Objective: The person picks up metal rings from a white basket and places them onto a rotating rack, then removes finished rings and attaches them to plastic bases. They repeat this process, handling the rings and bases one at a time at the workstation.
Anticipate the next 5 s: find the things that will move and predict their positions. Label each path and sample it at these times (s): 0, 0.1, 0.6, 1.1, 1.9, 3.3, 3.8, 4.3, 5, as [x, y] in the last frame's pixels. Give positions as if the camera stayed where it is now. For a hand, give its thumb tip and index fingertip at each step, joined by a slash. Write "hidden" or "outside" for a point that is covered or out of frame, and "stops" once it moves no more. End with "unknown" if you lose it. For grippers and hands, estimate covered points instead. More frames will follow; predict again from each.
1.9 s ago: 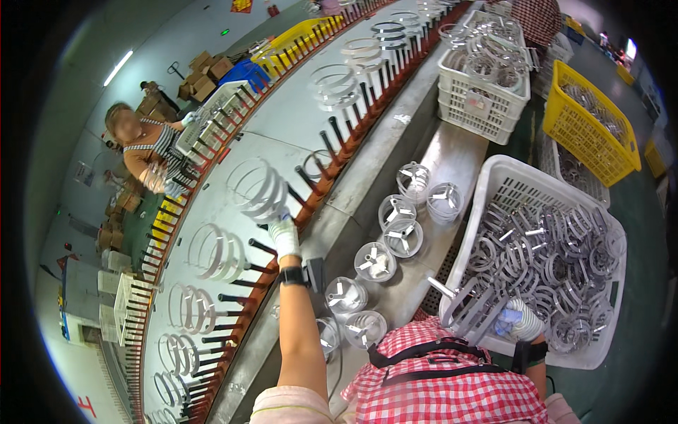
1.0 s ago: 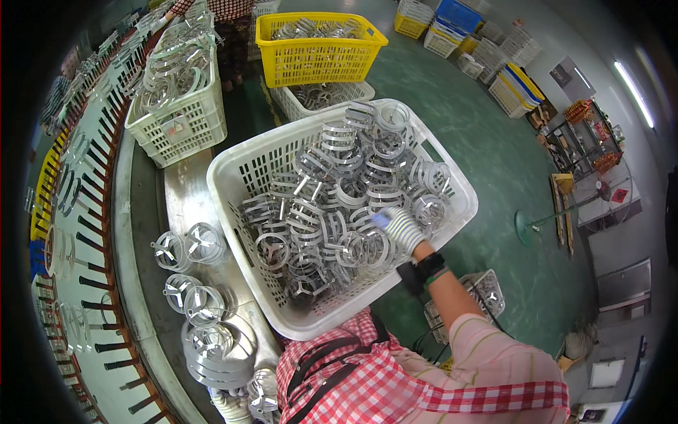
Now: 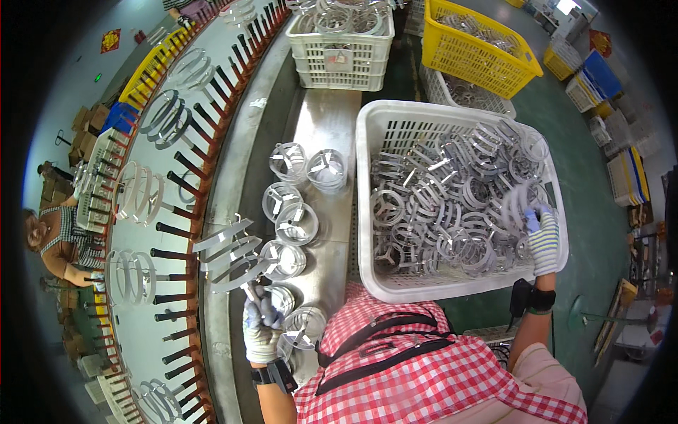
metal spiral ring: [230, 254] [227, 254] [208, 244] [250, 230] [251, 214] [83, 222] hidden hidden hidden
metal spiral ring: [523, 207] [464, 193] [323, 247] [307, 266] [314, 233] [301, 197] stops
metal spiral ring: hidden hidden hidden hidden hidden [455, 123] [352, 130] [363, 142] [325, 116]
left hand: [249, 306]/[259, 292] [256, 298]/[266, 288] [264, 272]/[274, 267] [283, 261]/[293, 262] [277, 244]/[278, 241] [120, 213]/[117, 221] [320, 181]/[310, 162] [333, 198]/[327, 205] [328, 141]/[334, 155]
right hand: [530, 216]/[533, 214] [491, 206]/[490, 204] [352, 213]/[343, 218] [428, 187]/[420, 188] [479, 158]/[485, 156] [472, 126]/[471, 126] [383, 115]/[375, 122] [413, 105]/[399, 106] [483, 167]/[481, 167]

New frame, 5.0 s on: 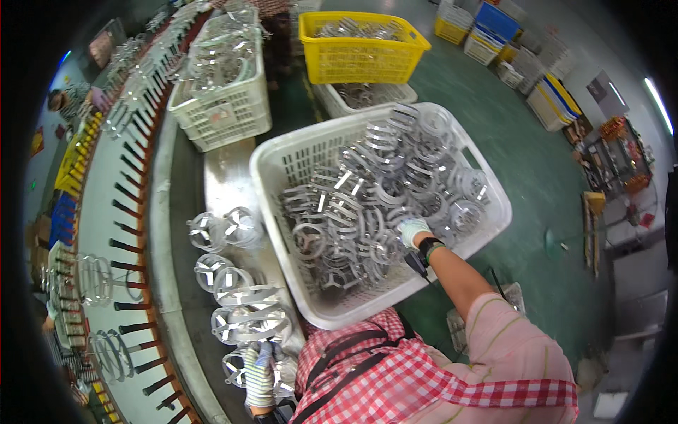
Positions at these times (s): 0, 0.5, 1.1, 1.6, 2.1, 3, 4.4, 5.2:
metal spiral ring: [252, 315] [227, 327] [98, 292] [118, 352] [126, 392] hidden hidden hidden
metal spiral ring: hidden hidden [462, 203] [344, 233] [311, 248] [259, 313] [174, 297] [91, 325]
metal spiral ring: hidden hidden hidden hidden hidden hidden [409, 232] [353, 247]
left hand: [266, 344]/[274, 349] [266, 346]/[253, 327] [123, 295]/[121, 294] [131, 342]/[121, 341] [138, 372]/[141, 371] [266, 354]/[271, 351] [208, 311]/[204, 299] [114, 307]/[118, 311]
right hand: [406, 235]/[406, 231] [432, 222]/[431, 217] [445, 207]/[451, 201] [377, 229]/[383, 224] [342, 244]/[348, 241] [296, 283]/[297, 279] [414, 223]/[415, 221] [372, 241]/[372, 237]

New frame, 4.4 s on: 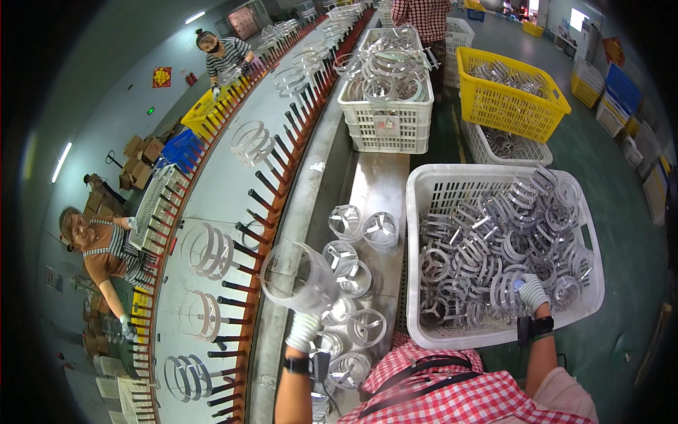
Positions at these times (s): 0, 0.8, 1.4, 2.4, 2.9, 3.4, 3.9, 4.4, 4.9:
metal spiral ring: [300, 278] [188, 267] [190, 324] [206, 301] [190, 314] [184, 353] [180, 365] [187, 408] outside
metal spiral ring: [511, 290] [473, 288] [416, 307] [409, 306] [419, 301] [412, 303] [404, 304] [390, 308] [377, 310]
left hand: [327, 300]/[328, 290] [222, 261]/[223, 266] [215, 318]/[215, 312] [228, 284]/[217, 271] [212, 308]/[210, 307] [205, 344]/[205, 338] [209, 366]/[206, 369] [208, 398]/[205, 394] [217, 416]/[218, 417]
right hand: [517, 284]/[518, 283] [489, 288]/[489, 285] [434, 301]/[432, 302] [427, 296]/[426, 298] [438, 295]/[437, 298] [430, 296]/[429, 300] [420, 298]/[422, 301] [407, 300]/[408, 301] [394, 302]/[394, 299]

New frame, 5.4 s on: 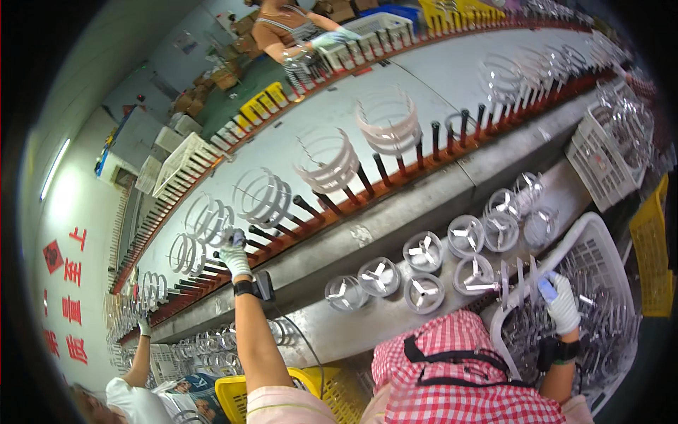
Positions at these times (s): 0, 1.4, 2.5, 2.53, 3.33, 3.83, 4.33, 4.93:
metal spiral ring: [210, 220] [180, 273] hidden hidden hidden hidden hidden hidden
metal spiral ring: [519, 281] [393, 293] [413, 268] [416, 267] [465, 270] [456, 170] [364, 108] hidden
left hand: [234, 234]/[232, 234] [271, 297]/[268, 285] [405, 317]/[409, 313] [408, 316]/[411, 312] [470, 327]/[468, 316] [467, 208]/[466, 187] [390, 135]/[382, 125] [335, 170]/[326, 159]
right hand: [544, 283]/[542, 282] [412, 300]/[415, 296] [525, 325]/[526, 325] [536, 328]/[536, 328] [606, 319]/[615, 304] [603, 313]/[602, 314] [598, 320]/[599, 315] [608, 313]/[607, 311]

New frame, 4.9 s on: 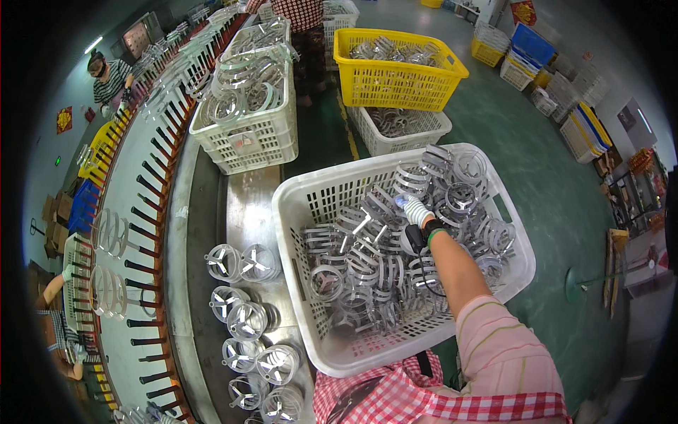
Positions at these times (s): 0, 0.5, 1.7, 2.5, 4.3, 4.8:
metal spiral ring: [386, 204] [403, 190] [232, 366] [118, 369] hidden hidden
metal spiral ring: [469, 166] [469, 166] [448, 154] [457, 170] [338, 418] [335, 393]
left hand: [167, 417]/[158, 417] [193, 383]/[185, 379] [254, 386]/[271, 369] [136, 367]/[133, 365] outside/[333, 416] outside/[370, 418]
right hand: [397, 201]/[395, 200] [405, 204]/[402, 199] [452, 154]/[456, 151] [469, 178]/[469, 167] outside/[353, 422] [463, 203]/[470, 193]

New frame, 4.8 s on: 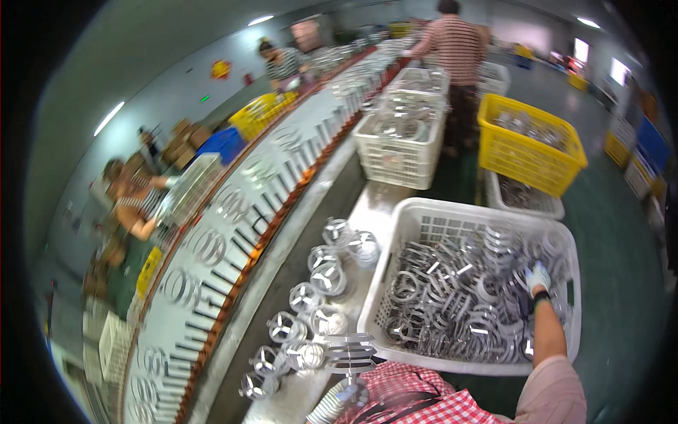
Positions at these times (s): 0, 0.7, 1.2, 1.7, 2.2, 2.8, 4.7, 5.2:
metal spiral ring: [350, 353] [316, 361] [271, 363] [237, 353] [208, 331] [224, 347] [202, 318] [263, 298]
metal spiral ring: hidden [532, 247] [375, 286] [192, 336] [139, 291] [220, 235] [209, 187] [209, 187]
left hand: [352, 390]/[359, 389] [331, 389]/[342, 383] [293, 380]/[301, 376] [269, 367]/[271, 358] [243, 344]/[246, 339] [248, 341]/[245, 333] [217, 299]/[219, 294] [275, 291]/[278, 284]
right hand: [522, 268]/[531, 264] [542, 263]/[546, 256] [421, 281]/[422, 279] [274, 318]/[280, 318] [249, 294]/[248, 292] [274, 270]/[264, 264] [312, 261]/[312, 256] [307, 161]/[306, 161]

